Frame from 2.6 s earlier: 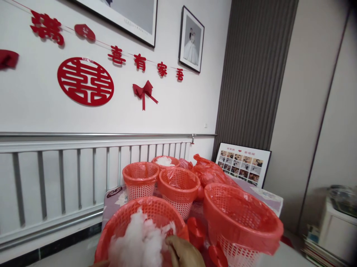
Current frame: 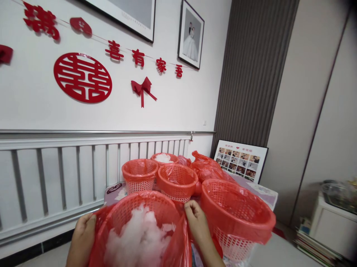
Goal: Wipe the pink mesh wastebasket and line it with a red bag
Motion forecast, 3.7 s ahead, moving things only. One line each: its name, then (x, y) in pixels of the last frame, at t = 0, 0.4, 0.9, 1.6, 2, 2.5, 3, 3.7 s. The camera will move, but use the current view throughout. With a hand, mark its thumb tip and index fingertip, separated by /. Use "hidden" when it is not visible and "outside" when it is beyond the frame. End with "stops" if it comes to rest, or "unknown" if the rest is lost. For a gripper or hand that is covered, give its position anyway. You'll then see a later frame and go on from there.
red plastic bag with white stuffing: (142, 231) (145, 230) (146, 225) (142, 224) (145, 223) (137, 221) (141, 213) (142, 217)
left hand: (95, 214)/(97, 215) (112, 200)/(110, 200) (119, 204)/(122, 204) (119, 201)/(120, 197) (116, 201)/(122, 202) (103, 178)/(108, 177) (133, 264)/(149, 213) (149, 199)/(153, 200)
right hand: (186, 204)/(186, 212) (172, 192)/(174, 195) unknown

